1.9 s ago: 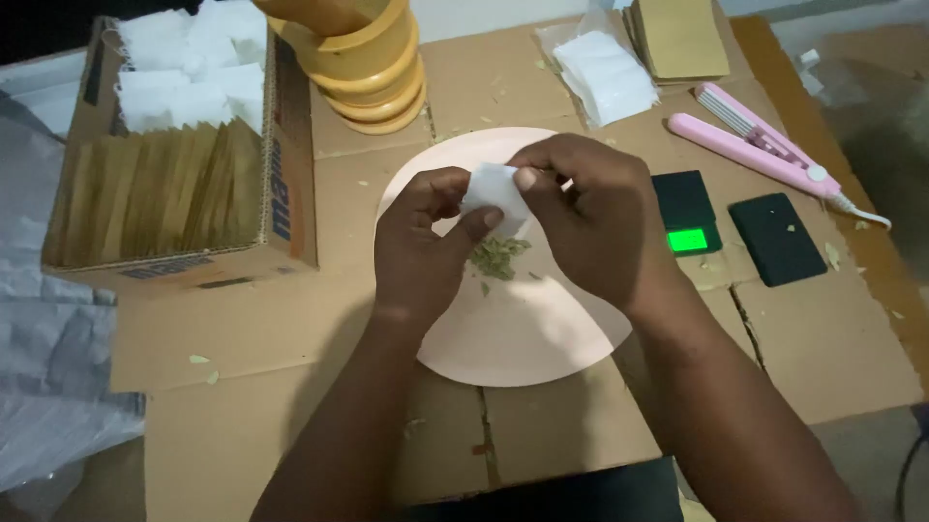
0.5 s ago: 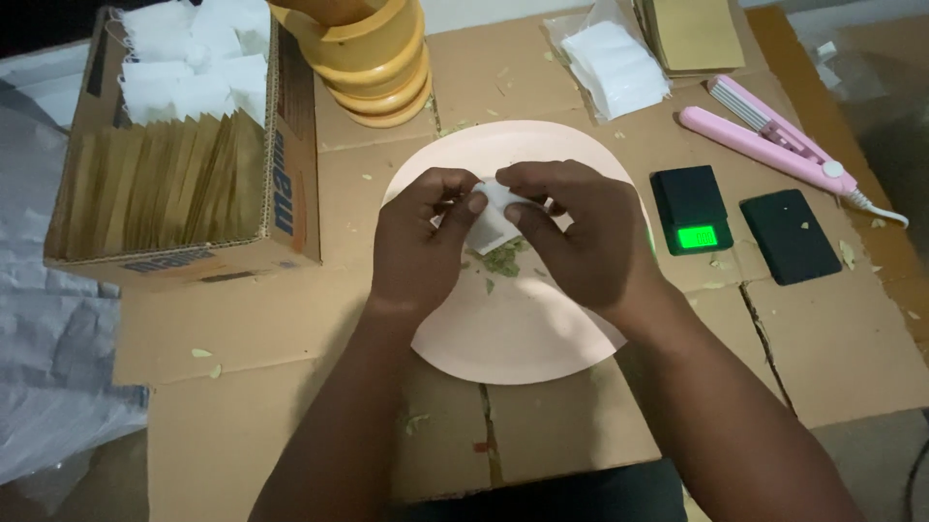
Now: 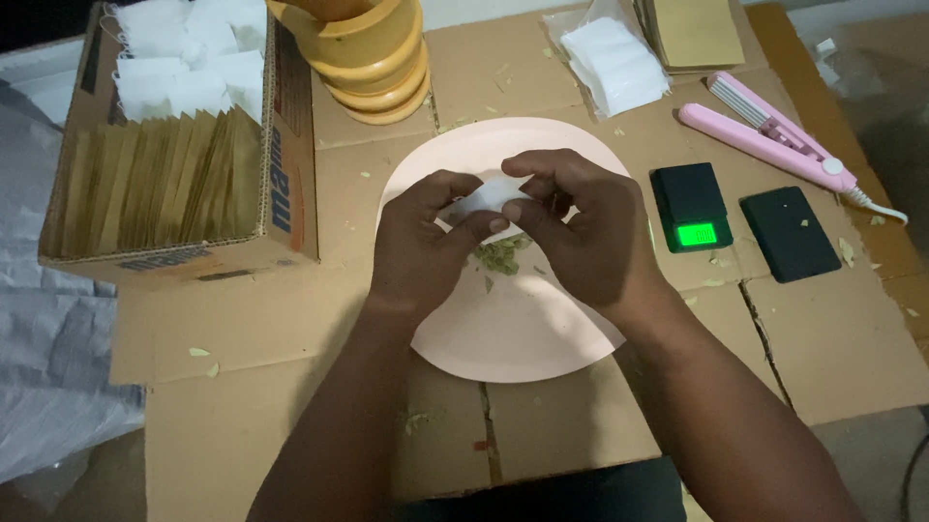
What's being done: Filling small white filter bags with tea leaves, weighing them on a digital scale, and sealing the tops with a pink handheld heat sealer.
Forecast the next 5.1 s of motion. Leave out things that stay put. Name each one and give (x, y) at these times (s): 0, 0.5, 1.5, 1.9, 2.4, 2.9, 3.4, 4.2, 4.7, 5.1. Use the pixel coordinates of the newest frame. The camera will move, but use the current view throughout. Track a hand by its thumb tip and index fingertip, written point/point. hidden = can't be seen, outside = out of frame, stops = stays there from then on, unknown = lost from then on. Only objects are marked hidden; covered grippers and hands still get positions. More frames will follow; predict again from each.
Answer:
white filter bag: (486, 203) (479, 194) (483, 198) (492, 197) (488, 191) (494, 186) (497, 188) (491, 185) (483, 179) (464, 165)
white plastic spoon: hidden (525, 196) (556, 156) (552, 163) (562, 165) (552, 175) (552, 180) (553, 182) (570, 168) (579, 160)
left hand: (493, 205)/(482, 189) (460, 180)/(468, 185) (463, 187)/(445, 223) (468, 196)/(481, 197) (459, 202)/(442, 136) (467, 201)/(454, 152) (464, 195)/(457, 161) (461, 189)/(449, 153) (450, 183)/(441, 151) (429, 174)/(411, 144)
right hand: (511, 205)/(509, 170) (559, 187)/(543, 166) (597, 150)/(578, 151) (572, 152)/(560, 164) (583, 158)/(571, 155) (571, 169)/(557, 167) (568, 182)/(554, 167) (567, 179)/(556, 164) (588, 164)/(581, 156) (603, 156)/(594, 149)

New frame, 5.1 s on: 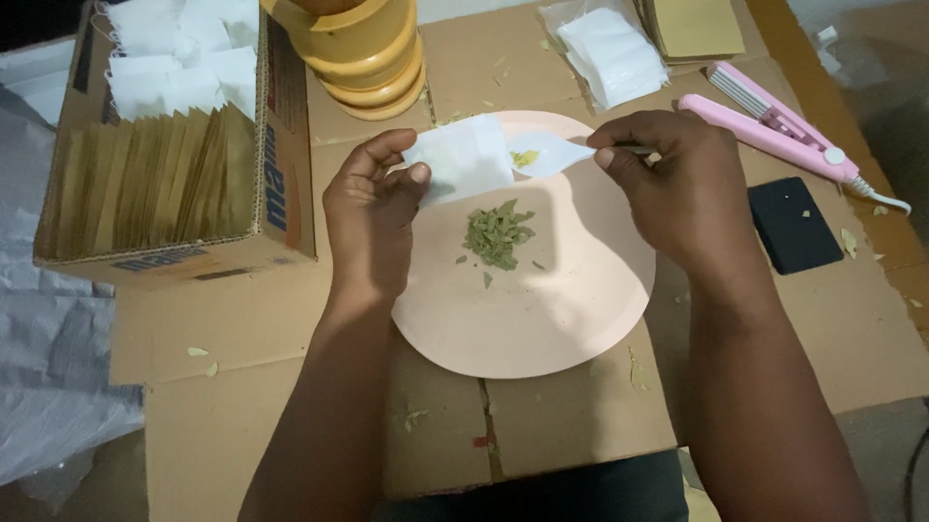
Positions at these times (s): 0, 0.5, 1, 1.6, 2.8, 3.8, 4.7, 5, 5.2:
white filter bag: (462, 160) (439, 136) (456, 143) (504, 180) (667, 126) (709, 153) (557, 206) (531, 190) (523, 184)
white plastic spoon: (578, 152) (557, 183) (583, 199) stops
left hand: (426, 169)/(408, 138) (410, 163)/(388, 123) (434, 169)/(426, 152) (479, 179)/(488, 167) (475, 181)/(478, 161) (481, 189)/(486, 169) (519, 211)/(514, 208) (495, 197)/(488, 192) (484, 193)/(480, 189)
right hand: (603, 148)/(593, 141) (584, 179)/(570, 169) (537, 171)/(529, 150) (527, 170)/(520, 171) (701, 106)/(705, 110) (739, 138)/(734, 150) (635, 168)/(621, 161) (756, 174)/(698, 164) (760, 205)/(699, 180)

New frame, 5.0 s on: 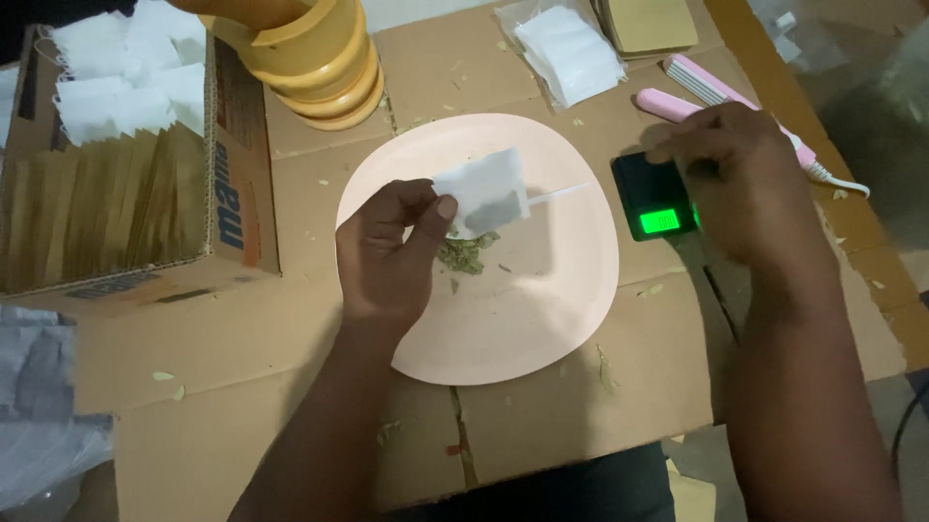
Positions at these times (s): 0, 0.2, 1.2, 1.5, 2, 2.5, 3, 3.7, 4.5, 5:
white filter bag: (482, 194) (474, 189) (469, 188) (471, 190) (470, 187) (470, 188) (470, 189) (484, 196) (533, 191) (667, 133)
left hand: (445, 203)/(440, 198) (434, 200)/(432, 197) (429, 199)/(423, 192) (433, 199)/(428, 193) (432, 198)/(426, 191) (433, 199)/(428, 194) (434, 198)/(429, 193) (447, 205)/(443, 200) (483, 224)/(477, 202) (438, 199)/(431, 169)
right hand: (707, 165)/(651, 158) (716, 195)/(657, 173) (726, 193)/(654, 179) (715, 186)/(653, 175) (711, 182)/(690, 146) (688, 211)/(684, 148) (687, 211)/(679, 153) (689, 130)/(687, 111) (573, 199)/(571, 192) (697, 143)/(701, 144)

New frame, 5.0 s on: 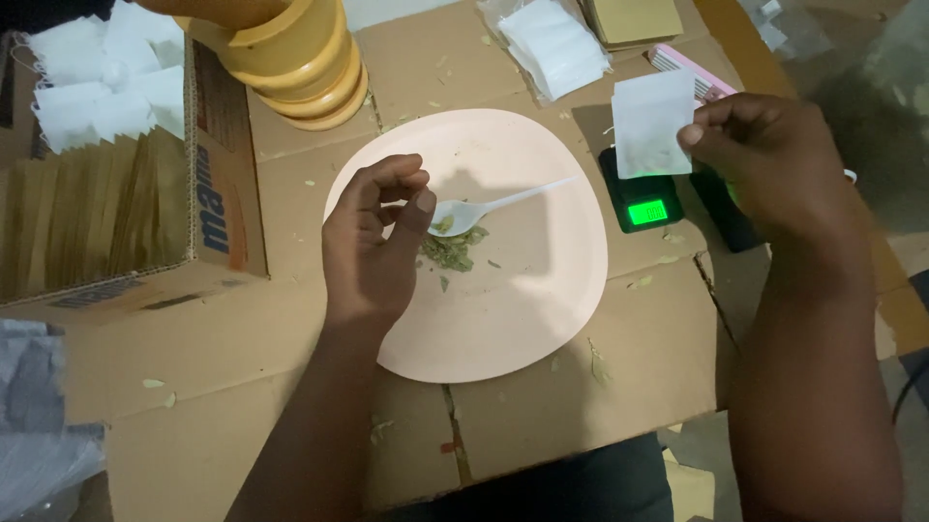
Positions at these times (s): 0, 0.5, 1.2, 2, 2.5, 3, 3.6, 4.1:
white filter bag: (653, 125) (644, 149) (635, 157) stops
right hand: (684, 134)/(688, 135) (679, 155)/(679, 163) (711, 111)/(712, 103) stops

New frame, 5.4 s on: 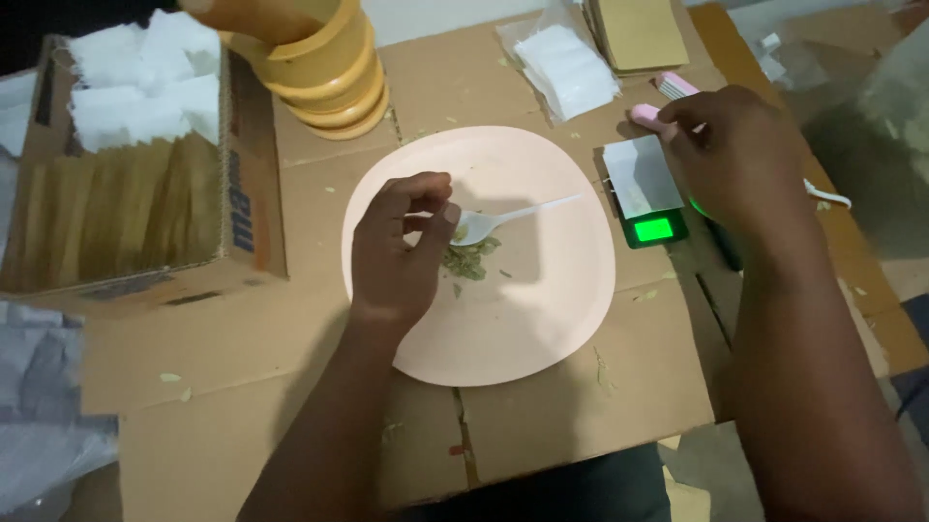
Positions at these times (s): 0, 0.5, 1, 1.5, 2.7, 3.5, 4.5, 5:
white filter bag: (642, 175) (638, 178) (559, 154) (454, 230) (450, 206) (453, 224) stops
pink handheld heat sealer: (660, 101) (660, 101) (660, 101) (660, 101) (660, 105) (480, 196) (484, 198) (485, 204)
left hand: (446, 212)/(448, 187) (437, 209)/(437, 184) (444, 212)/(449, 188) (429, 217)/(430, 194) (419, 201)/(420, 192) (425, 205)/(423, 197) (430, 208)/(430, 197) (438, 214)/(425, 165)
right hand: (644, 115)/(648, 136) (635, 130)/(613, 134) (609, 127)/(587, 114) (456, 181)/(421, 173) (686, 161)/(682, 102) (514, 227)/(510, 176) (518, 222)/(517, 178) (518, 227)/(518, 182)

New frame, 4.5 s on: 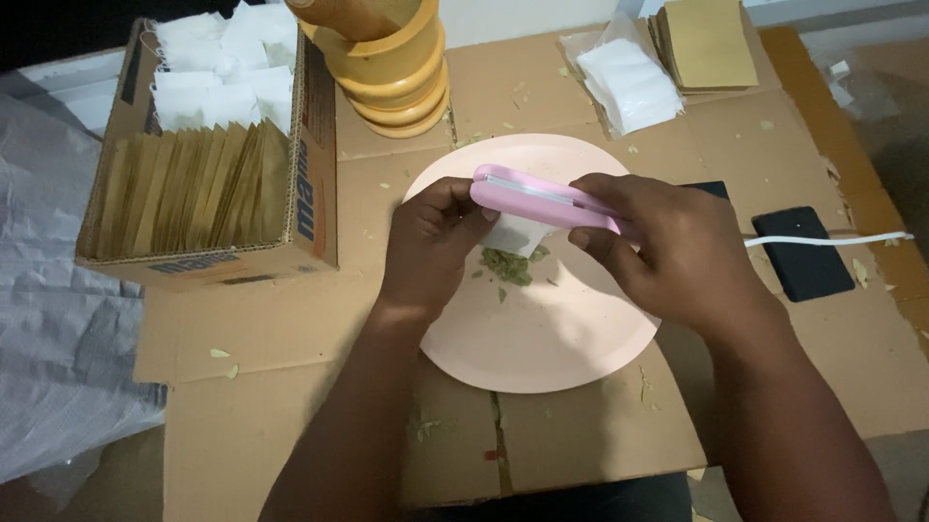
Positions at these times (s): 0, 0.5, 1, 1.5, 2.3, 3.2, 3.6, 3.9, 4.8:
white filter bag: (515, 232) (517, 233) (516, 240) (517, 240) (522, 242) (521, 243) (521, 243) (522, 242) (529, 245)
left hand: (493, 210)/(494, 199) (502, 217)/(494, 167) (499, 218)/(491, 187) (502, 218)/(494, 187) (505, 222)/(500, 192) (506, 223)/(498, 188) (504, 222)/(497, 189) (505, 222)/(498, 186) (517, 234)/(503, 169)
right hand: (582, 232)/(585, 187) (581, 236)/(584, 191) (576, 244)/(579, 196) stops

